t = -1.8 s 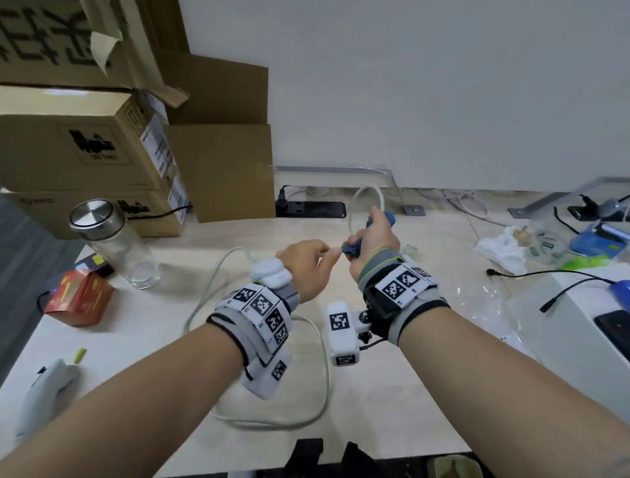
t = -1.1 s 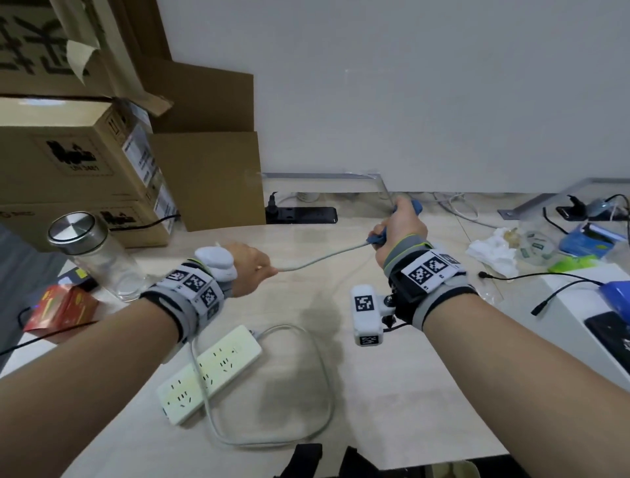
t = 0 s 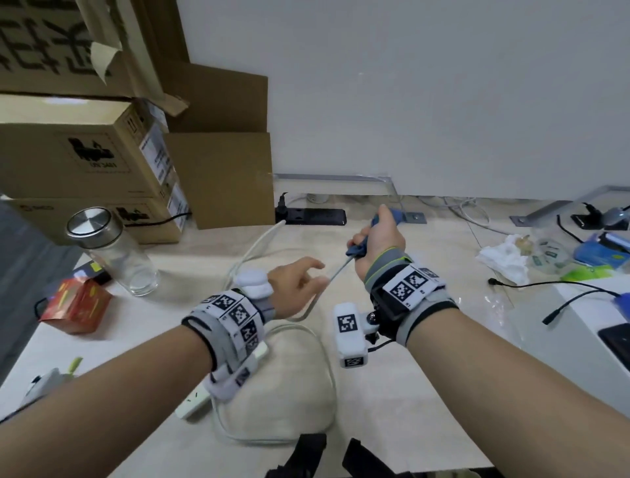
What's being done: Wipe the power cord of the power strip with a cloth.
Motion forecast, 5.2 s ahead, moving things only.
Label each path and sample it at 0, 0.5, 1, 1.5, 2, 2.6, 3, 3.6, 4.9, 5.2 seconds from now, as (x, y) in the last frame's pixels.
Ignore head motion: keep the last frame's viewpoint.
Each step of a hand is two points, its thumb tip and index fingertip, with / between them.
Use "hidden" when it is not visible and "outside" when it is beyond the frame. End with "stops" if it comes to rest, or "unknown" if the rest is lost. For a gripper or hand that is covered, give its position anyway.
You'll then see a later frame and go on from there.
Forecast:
blue cloth: (364, 242) (366, 249) (365, 252) (334, 272) (387, 240) (355, 236) (350, 233) (344, 234) (370, 224) (342, 232)
grey power cord with plug: (331, 278) (339, 270) (326, 297) (313, 291) (317, 273) (335, 264) (345, 259) (340, 255) (338, 251) (330, 252)
left hand: (326, 277)/(323, 269) (329, 269)/(299, 284) (296, 305)/(288, 299) (305, 246)/(322, 261) (320, 258)/(334, 263) (348, 257)/(351, 285) (348, 264)/(356, 288) (343, 258)/(343, 280) (336, 248)/(341, 270) (335, 254)/(331, 276)
right hand: (374, 211)/(369, 224) (362, 231)/(365, 240) (369, 222)/(364, 241) (338, 243)/(325, 261) (409, 216)/(394, 226) (350, 233)/(359, 211) (352, 215)/(348, 227) (348, 224)/(341, 239) (389, 198)/(366, 224) (338, 233)/(336, 229)

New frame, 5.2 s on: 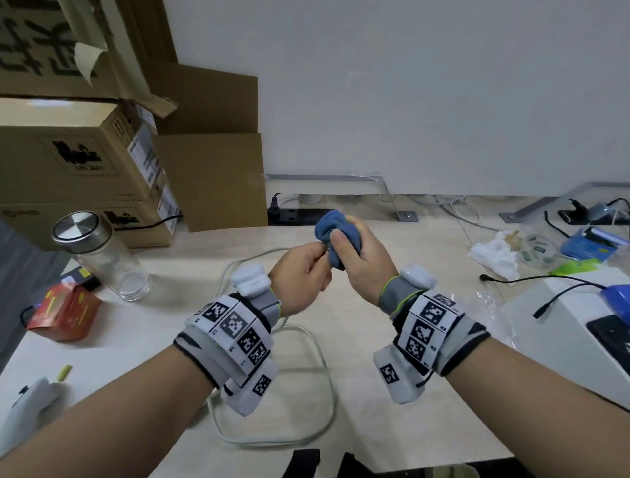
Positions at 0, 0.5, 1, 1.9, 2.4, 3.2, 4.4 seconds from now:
blue cloth: (336, 233) (345, 216) (336, 223) (341, 210) (356, 223) (372, 220) (358, 241)
grey power cord with plug: (324, 252) (336, 246) (324, 256) (325, 237) (332, 230) (348, 234) (346, 233)
left hand: (329, 255)/(325, 277) (341, 251)/(334, 267) (335, 255)/(333, 267) (336, 249)/(338, 263) (332, 238)/(333, 256) (345, 248)/(340, 256) (346, 258)/(340, 259)
right hand: (331, 234)/(329, 229) (347, 205)/(339, 230) (348, 216)/(331, 220) (343, 208)/(333, 214) (367, 207)/(348, 208) (384, 200)/(362, 211) (365, 220)/(364, 251)

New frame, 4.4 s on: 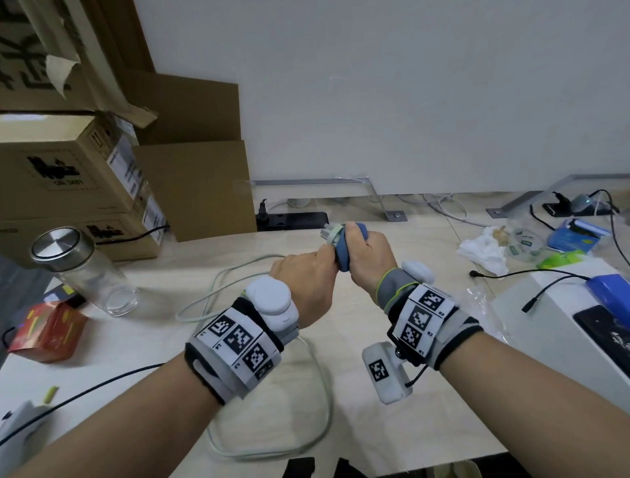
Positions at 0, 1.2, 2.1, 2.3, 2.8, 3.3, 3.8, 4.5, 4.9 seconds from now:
blue cloth: (345, 246) (345, 220) (342, 228) (352, 216) (342, 228) (334, 230) (325, 234) (346, 228) (330, 243)
grey power cord with plug: (332, 239) (322, 237) (326, 247) (328, 241) (335, 251) (321, 239) (312, 250) (315, 256) (320, 259)
left hand: (333, 264)/(326, 266) (311, 234)/(313, 265) (327, 235)/(322, 268) (325, 248)/(327, 271) (340, 262)/(329, 271) (327, 258)/(317, 264) (324, 261)/(315, 269) (311, 264)/(311, 282) (319, 263)/(318, 284)
right hand: (350, 225)/(351, 256) (357, 197)/(329, 214) (339, 212)/(329, 232) (378, 194)/(339, 201) (344, 213)/(336, 244) (329, 215)/(327, 260) (315, 239)/(339, 259) (342, 232)/(342, 207) (336, 230)/(333, 208)

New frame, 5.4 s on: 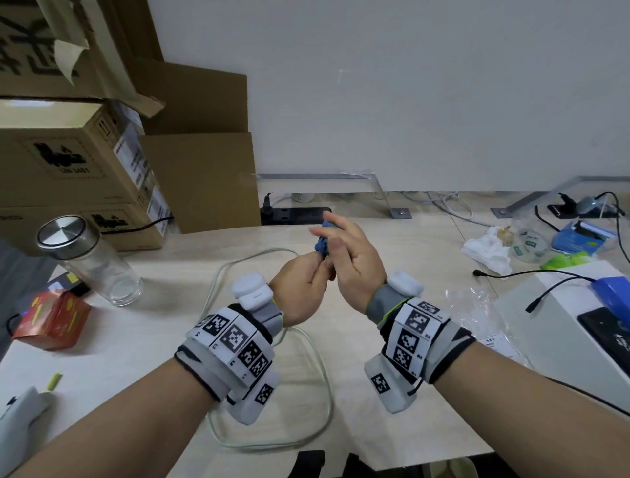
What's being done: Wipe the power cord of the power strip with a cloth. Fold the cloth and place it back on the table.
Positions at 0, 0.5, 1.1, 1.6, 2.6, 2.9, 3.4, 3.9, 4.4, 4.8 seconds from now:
blue cloth: (324, 239) (347, 244) (326, 297) (298, 328) (305, 319) (269, 345) (266, 314) (197, 309) (155, 334) (156, 332)
white power strip: hidden hidden (224, 359) (203, 371) (233, 280) (230, 277) (225, 294) (160, 306) (32, 330) (32, 330)
grey power cord with plug: (319, 259) (335, 265) (301, 343) (305, 270) stops
left hand: (328, 257)/(328, 281) (329, 272)/(330, 285) (270, 294)/(276, 295) (194, 405)/(194, 350) (224, 314)/(222, 268) (221, 318)/(217, 270) (232, 336)/(224, 300) (179, 315)/(184, 306) (123, 322)/(131, 316) (109, 337)/(115, 330)
right hand: (331, 233)/(314, 223) (357, 223)/(340, 245) (312, 304)/(314, 311) (289, 332)/(299, 338) (296, 336)/(307, 321) (274, 360)/(274, 346) (267, 323)/(274, 320) (201, 286)/(189, 290) (153, 316)/(161, 318) (186, 299)/(172, 304)

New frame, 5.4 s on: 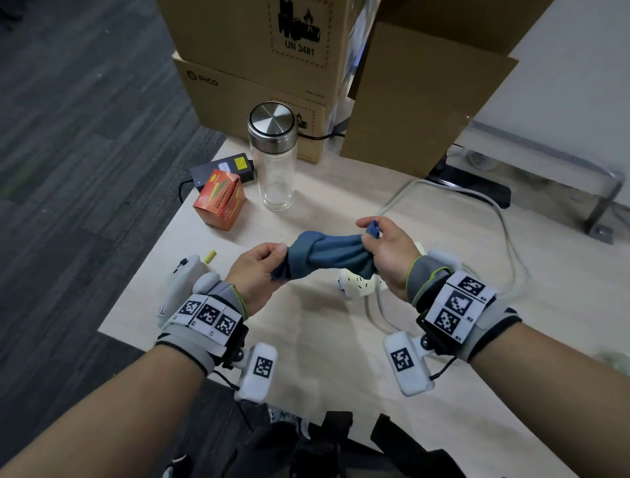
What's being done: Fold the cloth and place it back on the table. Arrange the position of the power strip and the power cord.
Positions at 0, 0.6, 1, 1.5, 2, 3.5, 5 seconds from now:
blue cloth: (328, 253) (348, 242) (338, 241) (334, 260) (304, 266) (261, 270) (233, 256)
left hand: (284, 246)/(289, 253) (299, 226)/(326, 234) (305, 231)/(314, 225) (304, 256)/(302, 264) (258, 235)/(252, 254) (237, 294)/(239, 290) (435, 362)/(448, 333)
right hand: (365, 236)/(354, 223) (358, 205)/(346, 201) (369, 198)/(356, 197) (370, 220)/(361, 224) (328, 238)/(328, 249) (260, 256)/(263, 243) (520, 396)/(530, 381)

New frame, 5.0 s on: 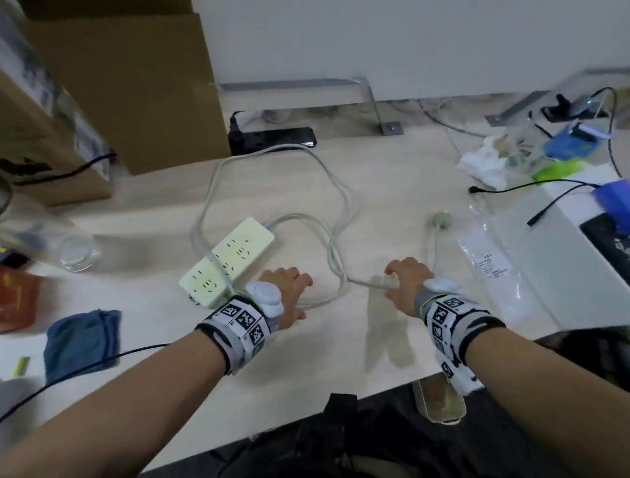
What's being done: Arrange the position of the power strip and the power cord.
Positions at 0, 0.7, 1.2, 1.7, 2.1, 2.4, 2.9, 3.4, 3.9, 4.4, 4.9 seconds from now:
white power strip: (227, 261) (236, 254) (245, 228) (277, 159) (351, 150) (415, 166) (449, 142) (433, 176) (462, 153) (441, 172) (425, 190)
grey power cord with plug: (335, 246) (337, 242) (335, 235) (342, 248) (305, 284) (319, 272) (344, 183) (349, 171) (349, 176) (320, 181) (327, 216)
left hand: (308, 312)/(310, 280) (281, 268)/(260, 239) (256, 249)/(226, 226) (278, 182)/(279, 134) (338, 164)/(363, 161) (405, 169)/(422, 184) (343, 167)/(346, 175) (357, 131)/(363, 140) (357, 184)/(352, 192) (304, 186)/(305, 200) (314, 215)/(310, 214)
right hand: (384, 292)/(388, 275) (345, 282)/(346, 282) (353, 303)/(356, 301) (323, 297)/(314, 291) (380, 167)/(388, 142) (419, 122)/(407, 138) (465, 138)/(460, 144) (437, 201)/(455, 186) (432, 171)/(464, 193) (416, 203)/(452, 202) (406, 212)/(442, 214)

